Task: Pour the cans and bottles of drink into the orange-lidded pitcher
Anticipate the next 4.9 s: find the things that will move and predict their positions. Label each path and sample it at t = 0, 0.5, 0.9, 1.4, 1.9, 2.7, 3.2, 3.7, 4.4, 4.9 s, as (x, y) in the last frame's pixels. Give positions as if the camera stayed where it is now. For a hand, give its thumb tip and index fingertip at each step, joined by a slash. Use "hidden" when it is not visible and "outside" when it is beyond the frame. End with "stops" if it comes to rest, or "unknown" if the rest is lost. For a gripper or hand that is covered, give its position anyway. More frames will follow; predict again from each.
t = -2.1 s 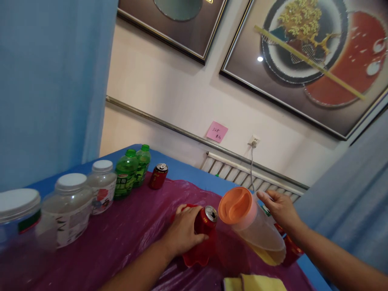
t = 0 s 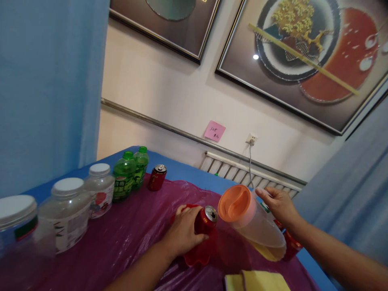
clear pitcher with orange lid: (251, 222) (252, 223) (252, 223) (252, 224) (252, 224) (251, 225) (246, 225) (248, 220) (251, 214) (251, 214)
red can with silver top: (206, 222) (206, 222) (206, 222) (206, 222) (206, 222) (206, 223) (205, 222) (199, 216) (200, 214) (212, 225)
left hand: (207, 242)/(205, 211) (206, 241)/(205, 212) (205, 240)/(204, 211) (206, 241)/(206, 211) (206, 241)/(205, 210) (206, 242)/(205, 212) (205, 240)/(205, 210) (201, 228)/(200, 204) (204, 224)/(198, 201) (208, 238)/(214, 208)

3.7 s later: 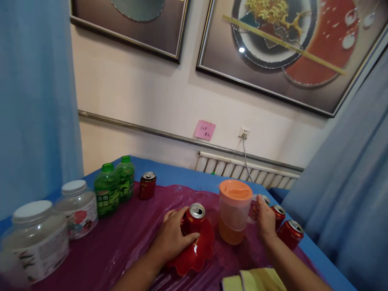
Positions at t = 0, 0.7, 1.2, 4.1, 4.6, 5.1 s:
clear pitcher with orange lid: (240, 220) (244, 212) stops
red can with silver top: (194, 221) (189, 221) (197, 230) (304, 261) stops
red can with black top band: (147, 186) (147, 186) (147, 186) (147, 186) (148, 184) (154, 181)
left hand: (194, 235)/(192, 210) (196, 230)/(189, 207) (200, 245)/(205, 212) (180, 221)/(179, 211) (154, 182)/(152, 170) (162, 179)/(158, 174)

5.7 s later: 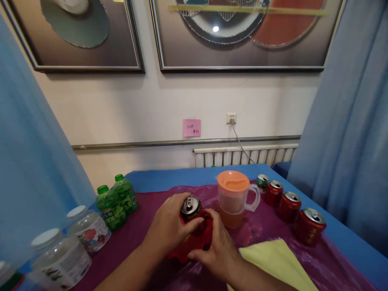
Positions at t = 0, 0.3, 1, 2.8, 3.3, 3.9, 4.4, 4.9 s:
clear pitcher with orange lid: (233, 199) (233, 199) (233, 199) (226, 207) (216, 214) (212, 214) (210, 214) (208, 214)
red can with black top band: (192, 214) (199, 225) (180, 217) (174, 223) (172, 227) (171, 231) stops
left hand: (198, 219)/(193, 198) (206, 234)/(199, 204) (186, 233)/(186, 206) (183, 232)/(180, 209) (184, 238)/(182, 212) (186, 243)/(185, 217) stops
right hand: (193, 255)/(205, 212) (193, 248)/(204, 220) (211, 260)/(204, 243) (236, 176)/(246, 190) (219, 183)/(236, 190) (211, 187)/(229, 190) stops

